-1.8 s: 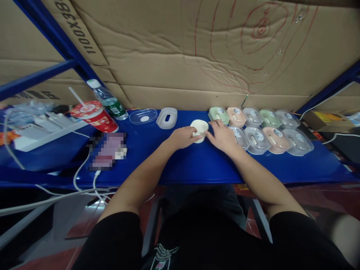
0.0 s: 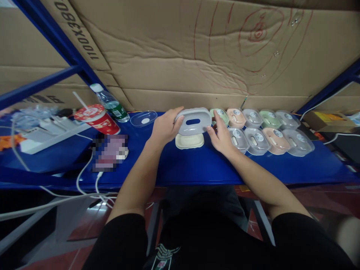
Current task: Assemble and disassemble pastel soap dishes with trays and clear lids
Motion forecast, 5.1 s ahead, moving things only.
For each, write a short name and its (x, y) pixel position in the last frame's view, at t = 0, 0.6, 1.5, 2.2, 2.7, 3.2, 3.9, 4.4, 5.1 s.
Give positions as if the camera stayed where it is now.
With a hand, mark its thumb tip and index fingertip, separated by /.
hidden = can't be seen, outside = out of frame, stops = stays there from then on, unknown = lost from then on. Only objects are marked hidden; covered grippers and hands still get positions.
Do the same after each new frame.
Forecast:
gray slotted soap dish: (193, 121) (190, 136) (189, 137) (189, 137) (189, 137) (188, 138) (199, 130) (204, 126) (202, 132)
clear lid with sticker: (144, 119) (144, 119) (161, 116) (192, 122) (189, 133) (188, 134) (199, 126) (204, 123) (200, 128)
left hand: (182, 116)/(183, 109) (182, 128)/(181, 129) (161, 120)/(163, 118) (186, 117)/(184, 110) (185, 124)/(177, 131) (182, 124)/(174, 132) (195, 125)/(188, 120) (200, 136)/(196, 127) (201, 122)/(195, 118)
right hand: (207, 126)/(211, 110) (204, 133)/(201, 125) (199, 137)/(200, 125) (208, 124)/(206, 118) (196, 135)/(199, 127) (193, 143)/(198, 128) (199, 135)/(197, 127) (202, 138)/(203, 124) (201, 135)/(202, 126)

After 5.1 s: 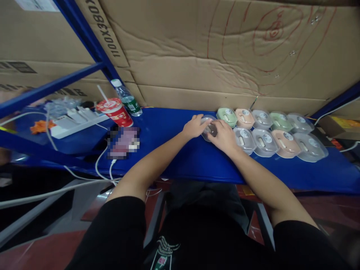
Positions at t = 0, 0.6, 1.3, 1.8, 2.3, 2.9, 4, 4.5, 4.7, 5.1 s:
cream soap dish tray: hidden hidden hidden (202, 117) (191, 116) (190, 120) (191, 142) (202, 124) (205, 120) (197, 120)
gray slotted soap dish: (209, 130) (209, 130) (207, 124) (211, 118) (210, 122) (209, 125) (189, 116) (188, 116) (186, 119) (180, 116)
clear lid with sticker: (208, 126) (172, 108) (169, 115) (169, 115) (169, 115) (169, 115) (169, 115) (169, 115) (168, 116) (162, 115)
left hand: (209, 120)/(203, 116) (165, 112)/(162, 106) (195, 125)/(191, 124) (208, 136)/(205, 137) (195, 123)/(192, 126) (196, 131)/(192, 126) (196, 146)/(198, 134) (190, 126)/(183, 120) (194, 131)/(184, 123) (190, 126)/(182, 118)
right hand: (209, 133)/(210, 124) (203, 137)/(207, 121) (206, 132)/(207, 122) (211, 125)/(214, 111) unknown

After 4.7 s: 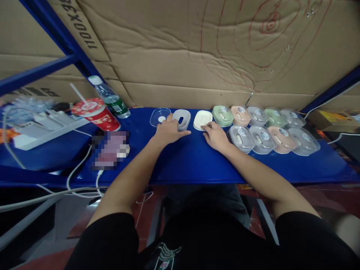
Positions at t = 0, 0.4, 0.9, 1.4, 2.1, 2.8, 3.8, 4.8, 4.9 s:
cream soap dish tray: (202, 120) (193, 120) (193, 117) stops
gray slotted soap dish: (181, 119) (173, 116) (170, 115) (176, 116) stops
clear lid with sticker: (160, 117) (154, 116) (150, 115) (156, 114) (157, 114) (157, 114) (157, 114) hidden hidden
green slotted soap dish: (223, 116) (223, 116) (223, 116) (218, 117) (204, 116) (197, 139) (196, 141) (200, 127) (197, 124)
clear lid with sticker: (223, 113) (223, 113) (223, 113) (218, 114) (209, 110) (197, 135) (156, 110) stops
left hand: (190, 132)/(179, 123) (185, 127)/(176, 118) (180, 124)/(170, 120) (183, 125)/(174, 118) (204, 130)/(203, 129) (191, 146)/(194, 124) (156, 108)/(145, 116) (185, 125)/(189, 118) (180, 118)/(184, 117)
right hand: (204, 134)/(200, 128) (198, 138)/(196, 122) (196, 140)/(196, 126) (204, 132)/(208, 118) (205, 128)/(207, 110) (201, 144)/(193, 132) (196, 156)/(191, 137) (208, 135)/(204, 121) (211, 134)/(206, 116)

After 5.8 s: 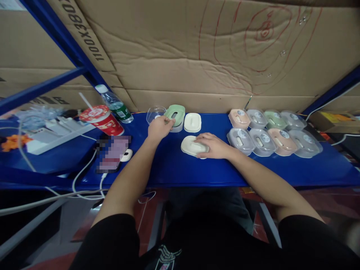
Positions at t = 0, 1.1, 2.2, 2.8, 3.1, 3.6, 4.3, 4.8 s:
cream soap dish tray: (195, 146) (195, 146) (199, 123) (199, 117) (195, 119) stops
left hand: (174, 121)/(171, 125) (177, 126)/(174, 125) (203, 133)/(193, 135) (183, 121)/(180, 120) (179, 126)/(177, 122) (168, 118)/(166, 108) (166, 116)/(164, 121) (172, 120)/(165, 112)
right hand: (196, 157)/(191, 143) (196, 161)/(190, 140) (198, 138)/(202, 123) (200, 131)/(202, 128) (197, 131)/(198, 126) (198, 128)/(196, 122) (196, 131)/(197, 124) (196, 132)/(196, 124)

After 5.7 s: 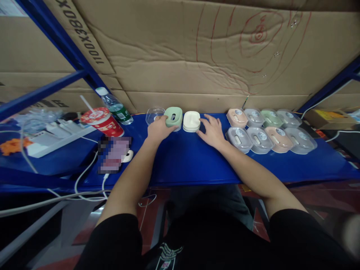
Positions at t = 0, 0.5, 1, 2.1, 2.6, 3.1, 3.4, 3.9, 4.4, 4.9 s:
gray slotted soap dish: (239, 140) (229, 143) (217, 140) (208, 140) (208, 140) (207, 140) (206, 139) (203, 138) stops
clear lid with sticker: (240, 137) (228, 139) (216, 135) (154, 115) stops
left hand: (177, 126)/(169, 118) (178, 124)/(165, 113) (181, 122)/(173, 108) (148, 115)/(141, 113) (154, 111)/(153, 112) (185, 126)/(184, 124) (194, 141)/(193, 128) (194, 145)/(194, 128) (194, 147)/(195, 128) (194, 149)/(195, 130)
right hand: (197, 131)/(199, 120) (209, 128)/(214, 125) (209, 145)/(208, 124) (200, 132)/(200, 123) (200, 143)/(199, 128) (201, 150)/(197, 131) (200, 147)/(197, 130) (199, 146)/(195, 128) stops

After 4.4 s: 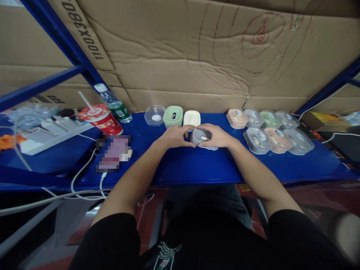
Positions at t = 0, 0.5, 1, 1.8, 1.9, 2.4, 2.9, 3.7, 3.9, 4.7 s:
gray slotted soap dish: (203, 137) (202, 138) (201, 138) (201, 128) (200, 124) (169, 104) (175, 109) (173, 112) stops
cream soap dish tray: (211, 148) (211, 148) (211, 148) (211, 148) (211, 148) (211, 148) (211, 148) (205, 141) (204, 142) (201, 114)
left hand: (194, 146)/(195, 128) (194, 148)/(195, 129) (193, 150)/(196, 131) (199, 134)/(195, 128) (198, 133)/(193, 127) (166, 106)/(155, 102) (173, 115)/(162, 110) (174, 123)/(169, 117) stops
right hand: (199, 146)/(194, 128) (198, 147)/(193, 129) (197, 148)/(193, 131) (197, 141)/(194, 120) (196, 139)/(194, 116) (195, 139)/(193, 123) (195, 143)/(192, 127) (203, 141)/(199, 132) (207, 140)/(206, 136) (209, 119)/(209, 121)

